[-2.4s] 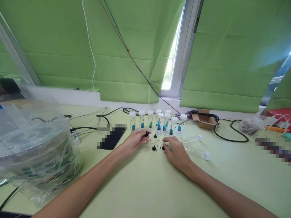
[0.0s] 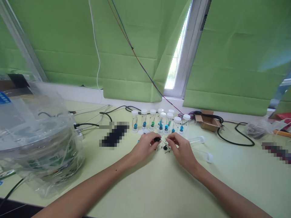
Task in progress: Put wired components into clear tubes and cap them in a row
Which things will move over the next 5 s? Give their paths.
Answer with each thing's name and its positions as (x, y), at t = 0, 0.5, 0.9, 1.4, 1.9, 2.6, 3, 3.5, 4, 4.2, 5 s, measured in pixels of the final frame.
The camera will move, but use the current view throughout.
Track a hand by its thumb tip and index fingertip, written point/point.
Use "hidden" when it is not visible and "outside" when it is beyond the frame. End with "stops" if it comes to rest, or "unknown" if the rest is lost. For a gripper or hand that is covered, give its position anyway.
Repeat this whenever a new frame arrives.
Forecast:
small black plastic component: (157, 139) (161, 142) stops
left hand: (162, 142)/(164, 140) (165, 145)/(168, 145) (165, 146)/(167, 146) (165, 147)/(164, 147) stops
right hand: (169, 139)/(168, 143) (168, 139)/(167, 142) (165, 140)/(165, 143) stops

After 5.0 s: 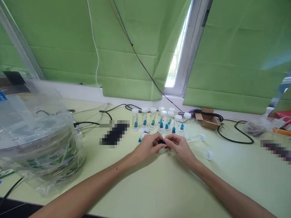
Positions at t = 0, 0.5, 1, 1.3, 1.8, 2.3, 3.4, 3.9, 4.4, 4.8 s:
small black plastic component: (162, 142) (161, 141) (158, 137) stops
left hand: (166, 145)/(165, 145) (165, 143)/(164, 143) (163, 139)/(161, 138) stops
right hand: (165, 138)/(165, 141) (168, 134)/(167, 138) (169, 142)/(168, 145) (170, 143)/(169, 145) (172, 143)/(171, 146) (172, 142)/(171, 145) (174, 142)/(171, 144) (173, 141)/(170, 143) (176, 143)/(169, 143) (170, 142)/(169, 146)

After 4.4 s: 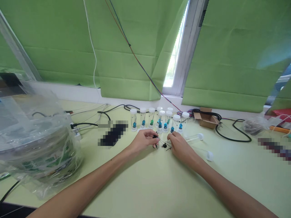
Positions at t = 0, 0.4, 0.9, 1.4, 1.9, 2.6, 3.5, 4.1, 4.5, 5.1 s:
small black plastic component: (155, 137) (155, 137) (151, 131) (149, 128) (156, 135) (158, 138) (159, 138) (158, 137) (158, 137) (155, 132)
thin metal wire lead: hidden hidden hidden (168, 132) (165, 136) (163, 138) (164, 138) (163, 138) (163, 138) (162, 132)
left hand: (162, 139)/(158, 138) (162, 140)/(159, 137) (158, 134)/(155, 132) (156, 130)/(153, 128) (161, 138)/(158, 135) (165, 141)/(159, 139) (165, 142)/(158, 139) (164, 139)/(157, 138) (165, 140)/(157, 138) (161, 134)/(154, 133)
right hand: (175, 142)/(168, 142) (169, 142)/(168, 146) (172, 143)/(168, 145) (170, 135)/(169, 139) (166, 132)/(168, 135) (165, 134)/(167, 137) (165, 135)/(168, 138) (166, 135)/(167, 138) (165, 136)/(166, 139) (166, 134)/(165, 141)

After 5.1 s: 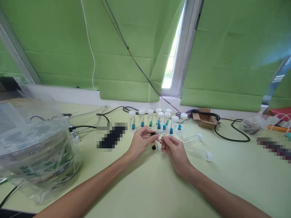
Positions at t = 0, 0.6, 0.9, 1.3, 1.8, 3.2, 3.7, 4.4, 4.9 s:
small black plastic component: (154, 134) (155, 135) (155, 136) (155, 136) (157, 139) (158, 141) stops
thin metal wire lead: (161, 133) (165, 136) (165, 136) (165, 136) (164, 138) stops
left hand: (160, 135)/(153, 135) (162, 137)/(154, 137) (163, 139)/(154, 138) (162, 139)/(154, 138) (163, 141)/(156, 140) (164, 143)/(158, 142) (164, 143)/(157, 141) (165, 142)/(157, 141) (165, 144)/(161, 143)
right hand: (164, 135)/(163, 142) (174, 130)/(175, 136) (171, 131)/(172, 139) (181, 128)/(176, 132) (169, 139)/(165, 131) (167, 139)/(163, 140) (167, 138)/(164, 139) (166, 138)/(163, 140) (166, 140)/(162, 143)

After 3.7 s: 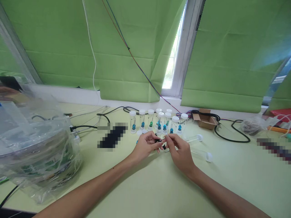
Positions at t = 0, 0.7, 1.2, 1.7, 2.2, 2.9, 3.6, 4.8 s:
left hand: (164, 143)/(158, 141) (165, 143)/(157, 142) (165, 144)/(161, 143) (165, 144)/(161, 143) (166, 145)/(161, 145) (167, 146)/(162, 145) (166, 145)/(164, 144) (165, 144)/(163, 144)

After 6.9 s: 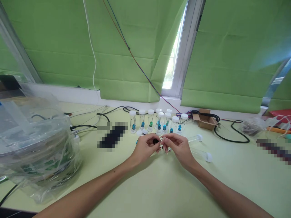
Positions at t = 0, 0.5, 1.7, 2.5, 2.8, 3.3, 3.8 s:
left hand: (164, 142)/(162, 142) (163, 143)/(162, 143) (161, 137)/(165, 138) (162, 138)/(162, 135) (162, 138)/(159, 131) (164, 140)/(161, 133) (163, 142)/(164, 139)
right hand: (164, 139)/(162, 138) (163, 139)/(165, 142) (168, 134)/(167, 142) (169, 134)/(167, 141) stops

